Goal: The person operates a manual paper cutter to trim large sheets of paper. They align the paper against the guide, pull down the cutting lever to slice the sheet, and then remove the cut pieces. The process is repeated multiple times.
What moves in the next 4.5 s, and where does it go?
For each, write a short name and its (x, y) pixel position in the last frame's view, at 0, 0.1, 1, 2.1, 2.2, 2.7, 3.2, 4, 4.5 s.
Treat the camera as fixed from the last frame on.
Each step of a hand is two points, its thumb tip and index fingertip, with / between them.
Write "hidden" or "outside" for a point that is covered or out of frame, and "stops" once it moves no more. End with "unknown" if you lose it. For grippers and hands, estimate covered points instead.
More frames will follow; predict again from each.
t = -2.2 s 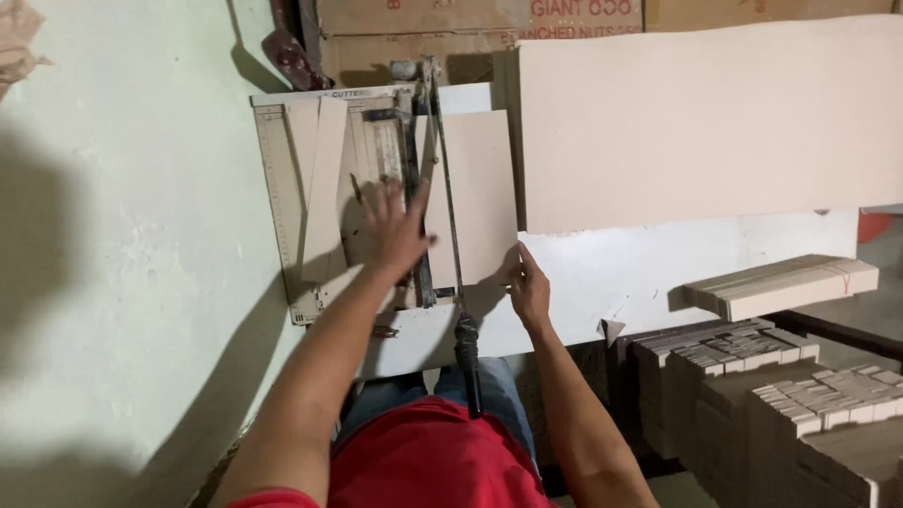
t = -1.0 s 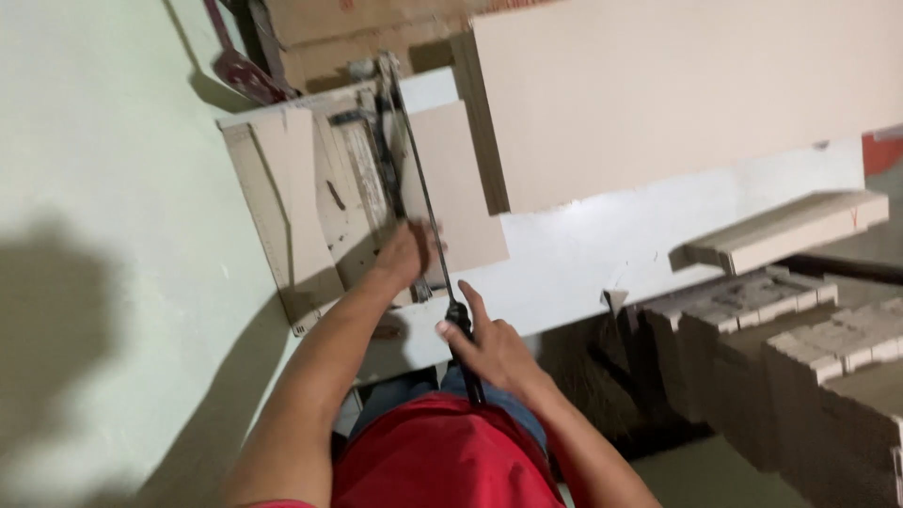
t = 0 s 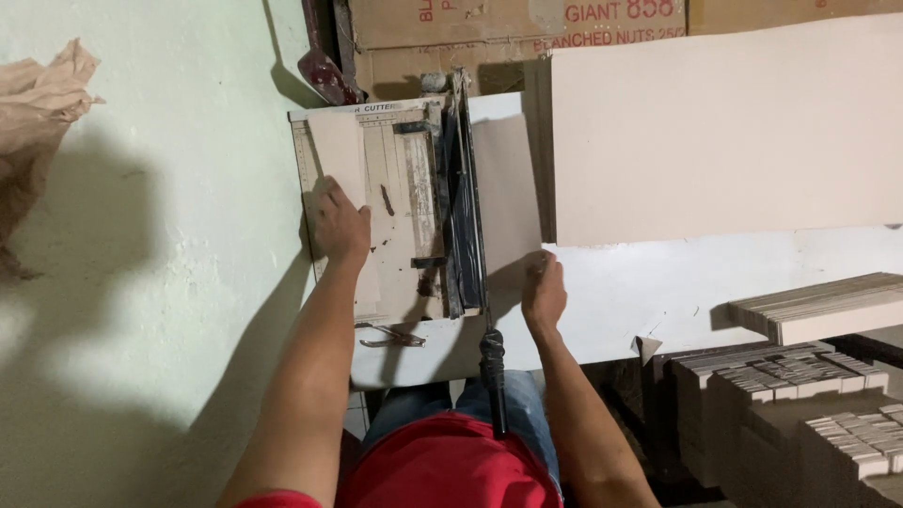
small beige paper sheet: (508, 198) (520, 191) (490, 206) (501, 206) (501, 206) (499, 194) (499, 210) (502, 208) (478, 206)
beige paper strip: hidden hidden hidden (460, 208) (461, 204) (408, 196) (350, 191) stops
left hand: (368, 210)/(328, 183) (373, 213)/(333, 187) (470, 271)/(458, 213) (463, 215)/(456, 207) (459, 241)/(464, 242) (387, 273)/(386, 275) (359, 264)/(374, 256) (393, 264)/(393, 239) (456, 261)/(455, 222)
right hand: (531, 271)/(543, 254) (542, 265)/(546, 254) (516, 259)/(521, 248) (483, 346)/(501, 311) (501, 313)/(504, 302) (496, 276)/(526, 235) (490, 286)/(528, 240) (522, 274)/(531, 255) (495, 255)/(505, 237)

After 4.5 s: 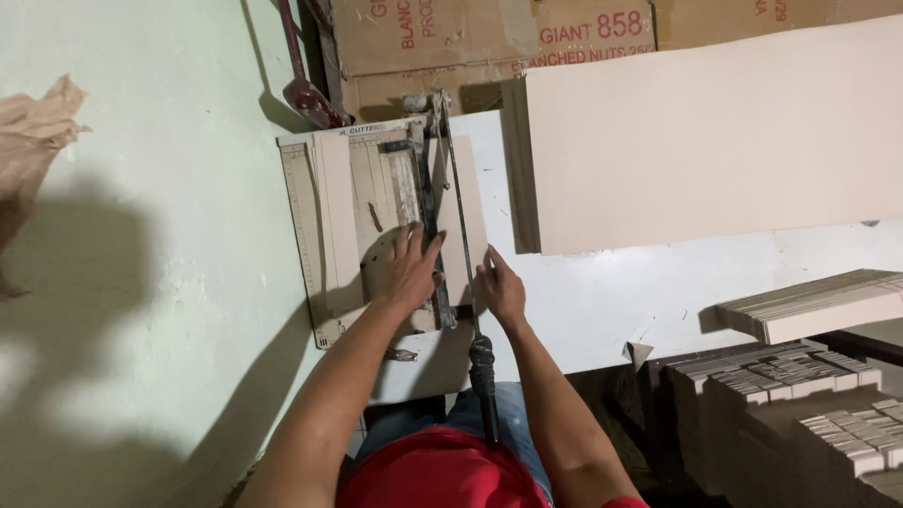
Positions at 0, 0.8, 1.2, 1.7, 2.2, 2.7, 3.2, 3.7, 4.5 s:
paper cutter blade lever with black handle: (471, 294) (468, 287) (472, 292) (472, 292) (472, 292) (472, 292) (472, 292) (465, 276) (468, 297)
small beige paper sheet: (461, 219) (465, 215) (478, 212) (476, 211) (472, 219) (454, 223) (450, 218) (447, 216) (420, 233)
beige paper strip: hidden hidden (444, 208) (368, 223) (342, 208) stops
left hand: (442, 272)/(439, 235) (450, 278)/(439, 223) (450, 277)/(456, 219) (403, 302)/(405, 306) (384, 280)/(381, 267) (425, 280)/(427, 255) (448, 278)/(440, 222) (444, 280)/(440, 220) (425, 304)/(423, 302)
right hand: (481, 265)/(490, 248) (459, 382)/(486, 331) (468, 376)/(497, 330) (476, 276)/(505, 263) (486, 281)/(492, 267) (471, 261)/(464, 250) (473, 275)/(467, 248) (474, 376)/(486, 331) (511, 361)/(518, 332)

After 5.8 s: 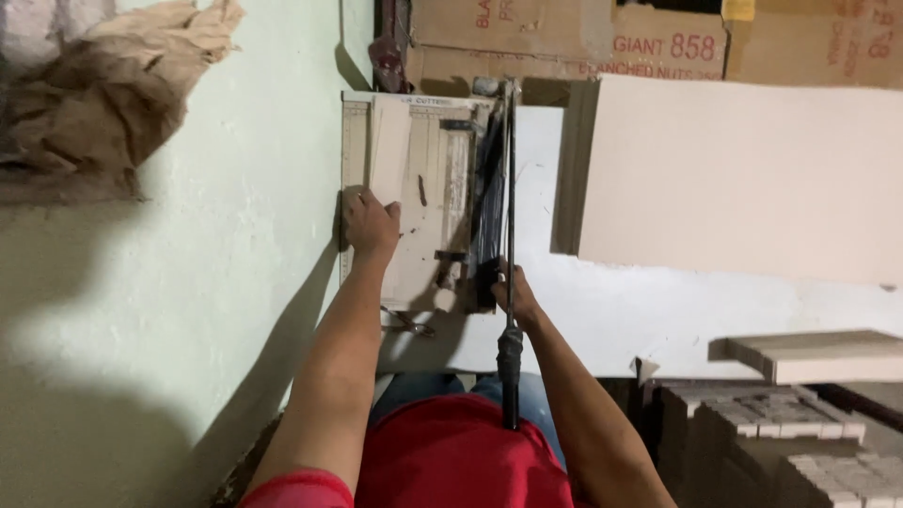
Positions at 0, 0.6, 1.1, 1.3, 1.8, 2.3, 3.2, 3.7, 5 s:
small beige paper sheet: (388, 172) (385, 177) (387, 191) stops
long beige paper sheet: (751, 179) (751, 179) (751, 179) (751, 179) (773, 181) (787, 189) (805, 185) (814, 183) (801, 228)
left hand: (396, 205)/(365, 195) (412, 233)/(374, 206) (610, 261)/(583, 227) (616, 263)/(577, 238) (607, 242)/(578, 243) (598, 245)/(595, 240) (612, 244)/(613, 237) (613, 244)/(614, 236) (588, 278)/(587, 271)
right hand: (492, 288)/(488, 279) (539, 359)/(546, 343) (592, 341)/(595, 325) (610, 361)/(613, 344) (615, 353)/(617, 337) (665, 270)/(654, 270) (666, 260)/(666, 269) (668, 259)/(667, 267) (708, 300)/(698, 313)

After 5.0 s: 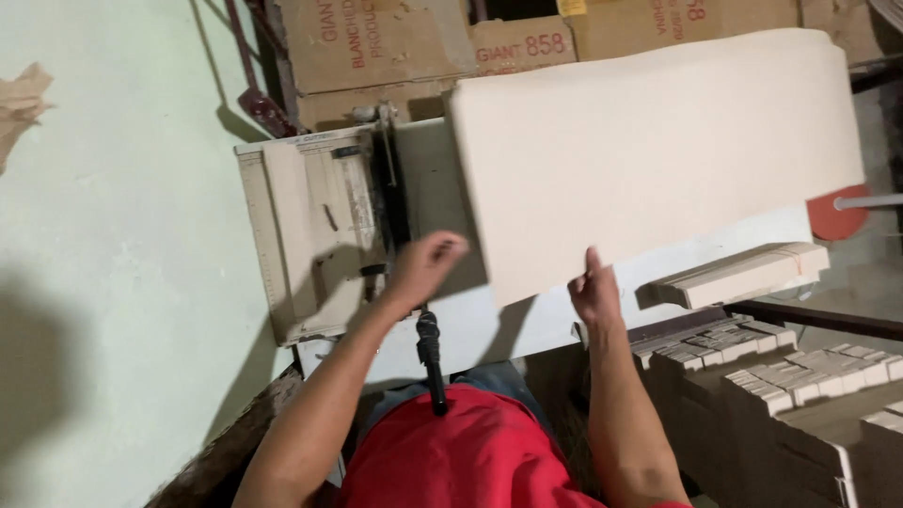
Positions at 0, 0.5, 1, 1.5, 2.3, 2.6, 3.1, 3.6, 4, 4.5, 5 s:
long beige paper sheet: (663, 169) (618, 192) (586, 180) (576, 172) (579, 176) (598, 181) (587, 176) stops
beige paper strip: hidden hidden hidden hidden (401, 216) (305, 214) (278, 202) (293, 212) (294, 203) (292, 216) (292, 216)
left hand: (461, 246)/(464, 242) (364, 298)/(362, 291) (386, 256)/(377, 227) (396, 257)/(386, 210) (390, 242)/(395, 240) (347, 277)/(345, 280) (302, 241)/(267, 206) (399, 235)/(390, 193) (309, 227)/(264, 212) (372, 238)/(344, 198) (400, 266)/(386, 217)
right hand: (594, 248)/(590, 262) (500, 282)/(505, 291) (492, 271)/(488, 277) (474, 298)/(479, 301) (430, 321)/(442, 300) (504, 270)/(517, 283) (475, 278)/(477, 281) (473, 275)/(471, 282) (474, 276)/(474, 281) (475, 276)/(475, 281) (415, 313)/(431, 292)

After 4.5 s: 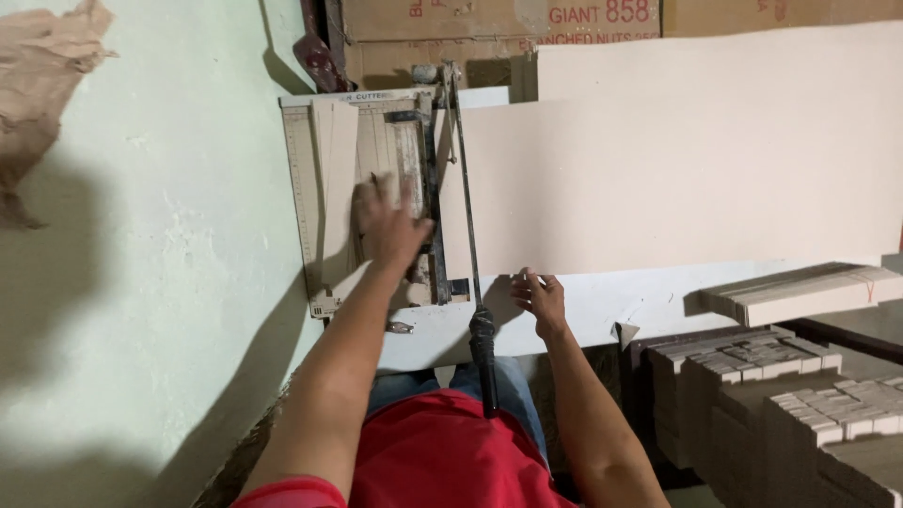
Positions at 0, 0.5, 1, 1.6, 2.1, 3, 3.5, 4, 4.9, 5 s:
beige paper strip: hidden hidden (451, 194) (343, 179) (336, 172) stops
beige paper strip: hidden hidden hidden hidden hidden hidden (451, 194) (440, 195) (351, 174) (352, 178)
left hand: (429, 220)/(404, 173) (449, 249)/(439, 194) (448, 249)/(446, 197) (367, 247)/(367, 252) (358, 208)/(320, 175) (446, 248)/(442, 194) (445, 250)/(444, 194) (449, 251)/(438, 272) (379, 243)/(384, 235) (412, 244)/(416, 220)
right hand: (528, 269)/(525, 272) (477, 311)/(490, 286) (463, 343)/(488, 303) (579, 267)/(579, 278) (544, 273)/(543, 275) (466, 347)/(481, 306) (469, 341)/(480, 302) (515, 300)/(511, 297) (533, 271)/(533, 271) (534, 271)/(533, 271)

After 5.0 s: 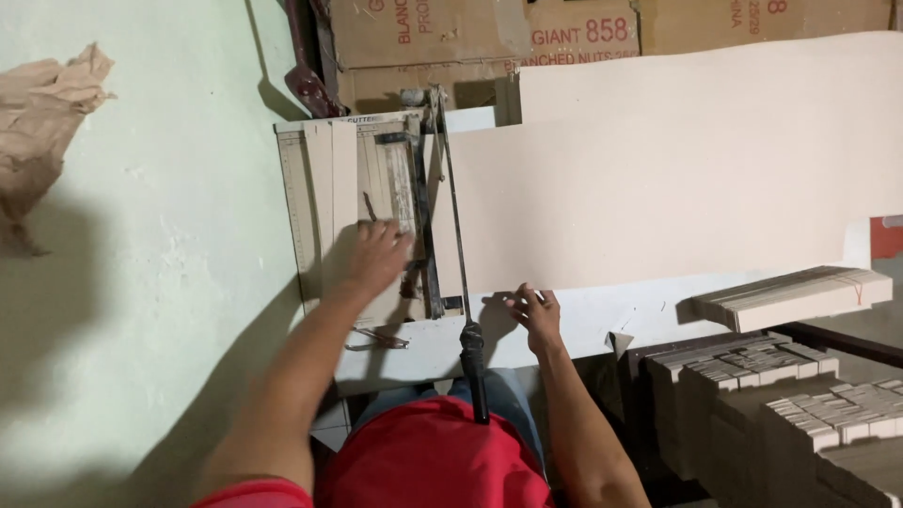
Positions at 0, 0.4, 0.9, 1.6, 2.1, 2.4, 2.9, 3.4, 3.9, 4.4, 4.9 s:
long beige paper sheet: (643, 200) (642, 204) (649, 198) (649, 198) (650, 195) (628, 214) (622, 204) (627, 203) (636, 211) (649, 213) (617, 193)
beige paper strip: hidden hidden (438, 213) (330, 211) (326, 194) (326, 195) (326, 199) (326, 199) (326, 199) hidden hidden
beige paper strip: hidden hidden hidden hidden hidden hidden hidden (441, 214) (437, 220) (331, 198) (327, 195)
left hand: (404, 262)/(408, 238) (442, 271)/(436, 215) (448, 272)/(436, 215) (368, 267)/(363, 266) (347, 214)/(309, 178) (344, 214)/(307, 183) (447, 271)/(434, 216) (438, 270)/(434, 215) (451, 253)/(456, 241) (357, 262)/(356, 247) (446, 262)/(433, 211)
right hand: (524, 284)/(524, 284) (489, 300)/(493, 299) (459, 349)/(472, 319) (485, 323)/(476, 315) (573, 273)/(578, 285) (555, 294)/(557, 302) (536, 285)/(532, 289) (455, 348)/(472, 313) (476, 325)/(481, 308) (572, 285)/(570, 296) (527, 275)/(525, 280)

